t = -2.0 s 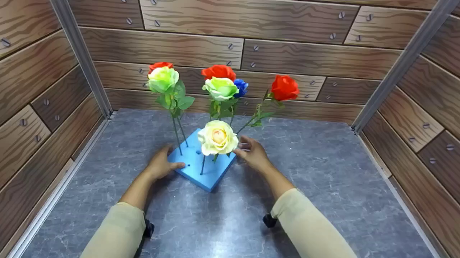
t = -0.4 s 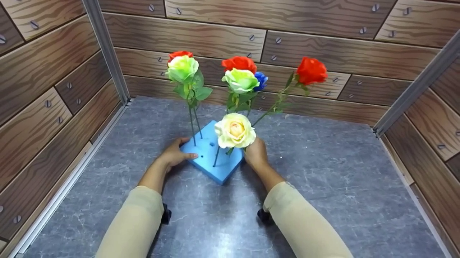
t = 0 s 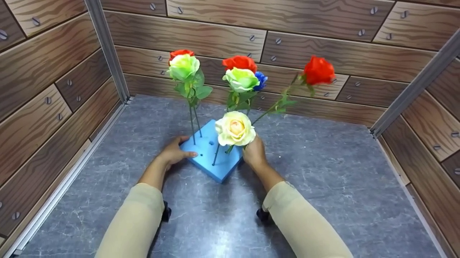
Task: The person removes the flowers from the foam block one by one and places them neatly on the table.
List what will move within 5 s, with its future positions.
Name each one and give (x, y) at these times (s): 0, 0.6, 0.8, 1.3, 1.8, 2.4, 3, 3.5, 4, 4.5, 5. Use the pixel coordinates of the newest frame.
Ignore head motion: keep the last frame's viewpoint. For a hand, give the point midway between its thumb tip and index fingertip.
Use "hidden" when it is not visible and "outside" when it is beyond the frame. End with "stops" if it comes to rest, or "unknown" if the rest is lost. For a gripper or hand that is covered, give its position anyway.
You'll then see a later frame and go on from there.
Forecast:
red artificial rose: (318, 72) (311, 37) (324, 39) (319, 38) (314, 43) (307, 57) (292, 74) (281, 88) (266, 97) (263, 106) (258, 114)
right hand: (248, 140) (255, 136) (258, 139) (266, 149) (275, 159) (284, 170) (286, 176) (281, 179) (275, 179) (273, 179) (271, 180)

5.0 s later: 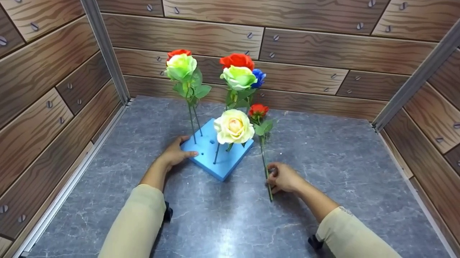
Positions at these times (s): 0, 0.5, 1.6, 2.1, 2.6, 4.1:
right hand: (272, 177) (270, 178) (270, 178) (265, 164) (255, 147) (252, 136)

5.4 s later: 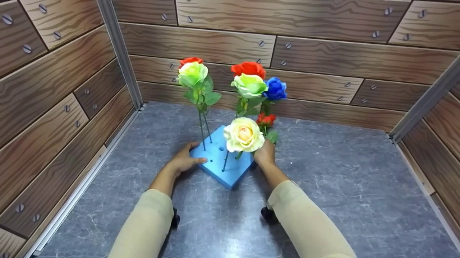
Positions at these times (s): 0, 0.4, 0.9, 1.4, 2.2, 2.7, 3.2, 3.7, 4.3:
blue artificial rose: (275, 90) (277, 83) (275, 77) (287, 83) (285, 93) (287, 103) (290, 114) (288, 127) (286, 133)
right hand: (261, 146) (259, 144) (263, 141) (273, 145) (284, 157) (289, 167) (294, 175) (296, 181) (297, 183)

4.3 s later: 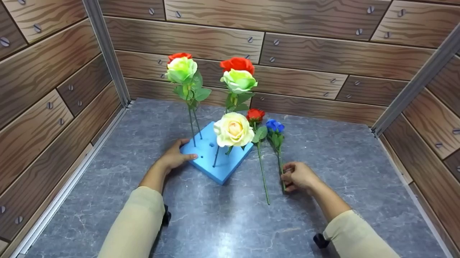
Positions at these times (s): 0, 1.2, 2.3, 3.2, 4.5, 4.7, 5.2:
cream artificial rose: (234, 130) (234, 130) (234, 130) (233, 131) (235, 133) (238, 131) (259, 126)
right hand: (286, 176) (286, 175) (258, 159) (235, 153) (236, 152) (236, 154) (242, 150)

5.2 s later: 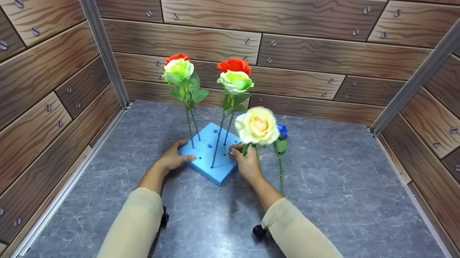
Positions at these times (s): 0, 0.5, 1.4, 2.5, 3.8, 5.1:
cream artificial rose: (257, 127) (284, 117) (288, 79) (293, 105) (297, 131) (296, 132)
right hand: (240, 151) (250, 153) (272, 156) (298, 178) (313, 184) (294, 160)

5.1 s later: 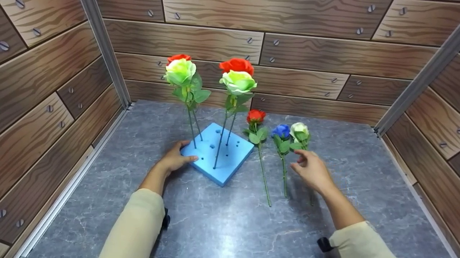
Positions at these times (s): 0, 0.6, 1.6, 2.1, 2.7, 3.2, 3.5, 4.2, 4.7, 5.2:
light green artificial rose: (238, 82) (238, 82) (238, 82) (238, 86) (229, 98) (226, 100) (229, 99) (234, 93) (248, 82) (266, 81)
right hand: (297, 161) (257, 157) (223, 163) (222, 162) (221, 162) (220, 163) (220, 163) (222, 162) (233, 163) (247, 164)

